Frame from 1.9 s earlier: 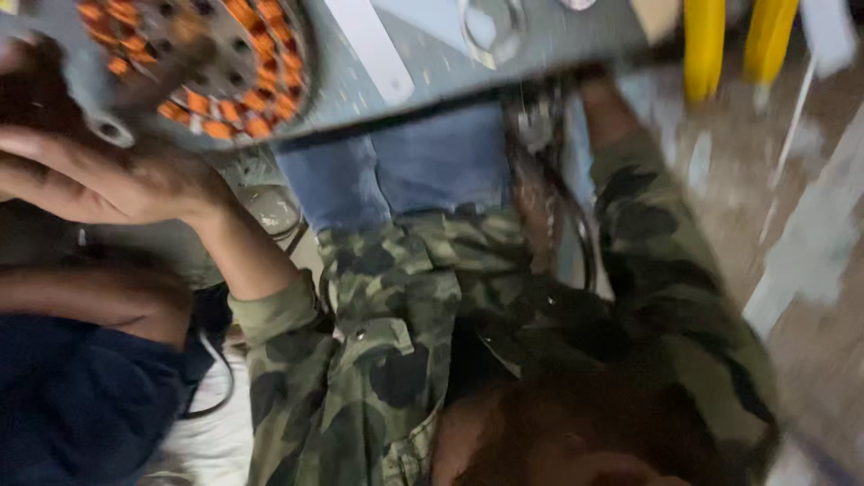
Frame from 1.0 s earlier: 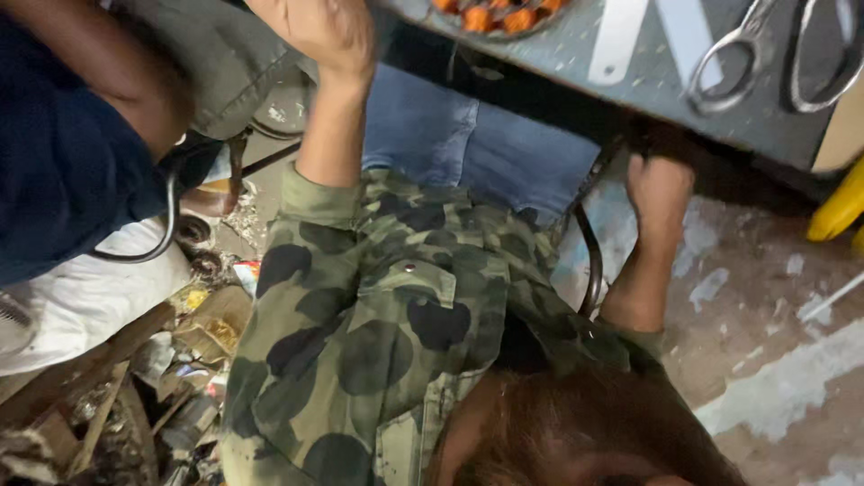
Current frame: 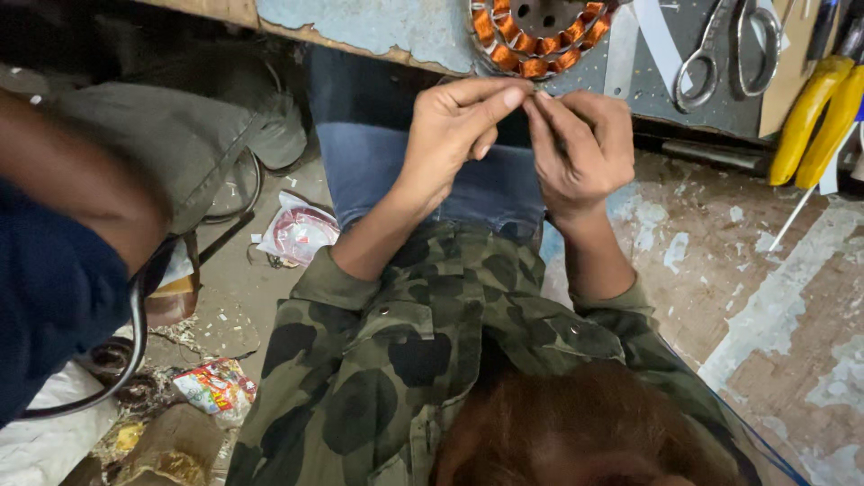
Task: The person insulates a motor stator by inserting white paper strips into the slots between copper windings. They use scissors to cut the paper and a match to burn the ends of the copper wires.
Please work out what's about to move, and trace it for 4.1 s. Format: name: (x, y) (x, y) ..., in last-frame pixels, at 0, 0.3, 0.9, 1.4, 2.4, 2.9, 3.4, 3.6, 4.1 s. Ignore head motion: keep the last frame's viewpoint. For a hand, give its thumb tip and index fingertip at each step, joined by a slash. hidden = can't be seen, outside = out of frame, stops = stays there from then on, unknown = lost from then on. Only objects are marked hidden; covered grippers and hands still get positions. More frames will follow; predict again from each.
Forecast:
large metal scissors: (729, 38) (729, 38) (729, 38) (729, 38) (729, 38) (704, 60) (595, 180) (575, 175) (580, 176)
left hand: (512, 96)/(526, 89) (528, 89)/(534, 80) (524, 80)/(527, 70) (521, 85)/(525, 77) (524, 88)/(525, 82) (523, 96)/(525, 90) (525, 104)/(525, 92) (520, 103)/(521, 90) (516, 108)/(516, 96)
right hand: (531, 98)/(545, 94) (531, 108)/(546, 96) (543, 92)/(561, 82) (542, 96)/(560, 90) (656, 73)/(676, 49) (744, 92)/(764, 57) (589, 213)/(628, 153) (579, 224)/(605, 155) (588, 224)/(609, 155)

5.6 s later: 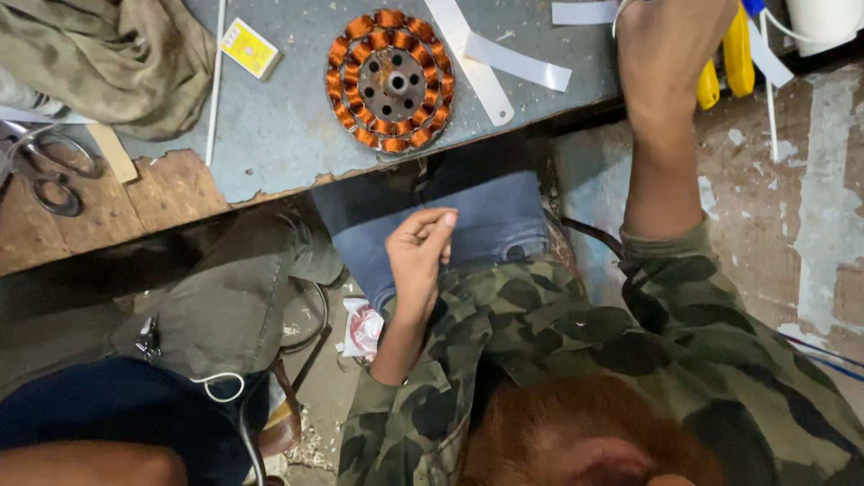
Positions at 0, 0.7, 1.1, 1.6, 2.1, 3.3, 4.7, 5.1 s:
large metal scissors: hidden outside (640, 156) (580, 199) (548, 189) (628, 24) (669, 35) (669, 35)
long thin white sleeve: (620, 16) (706, 57) (547, 72) (628, 128) (568, 111) (564, 46) hidden hidden
short white sleeve piece: hidden hidden hidden hidden hidden (560, 187) (550, 106) (525, 127)
left hand: (451, 218)/(454, 213) (563, 197)/(575, 180) (561, 167)/(579, 150) (506, 183)/(498, 163) (501, 181)/(490, 166) (555, 190)/(559, 177) (471, 139)/(462, 121) (453, 144)/(456, 121)
right hand: (659, 2)/outside (740, 28)/outside (589, 170)/(654, 149) (551, 265)/(572, 185) (524, 261)/(535, 172) (585, 107)/(623, 10) (554, 97)/(558, 86) (529, 125)/(544, 122)

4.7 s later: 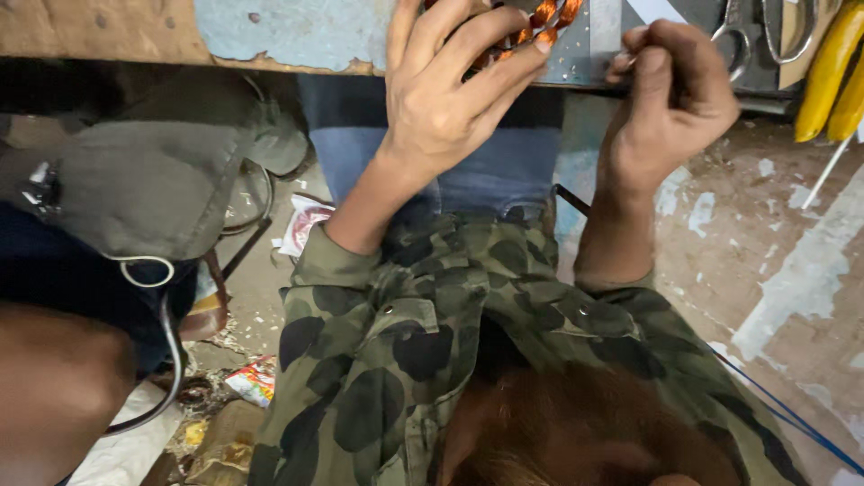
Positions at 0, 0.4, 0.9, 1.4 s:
short white sleeve piece: (629, 62) (583, 78) (576, 77) (564, 76)
left hand: (529, 71)/(537, 44) (503, 71)/(527, 41) (492, 76)/(513, 46) (488, 75)/(511, 45)
right hand: (640, 51)/(650, 39) (588, 77)/(609, 80) (584, 79)/(601, 79) (571, 78)/(586, 78)

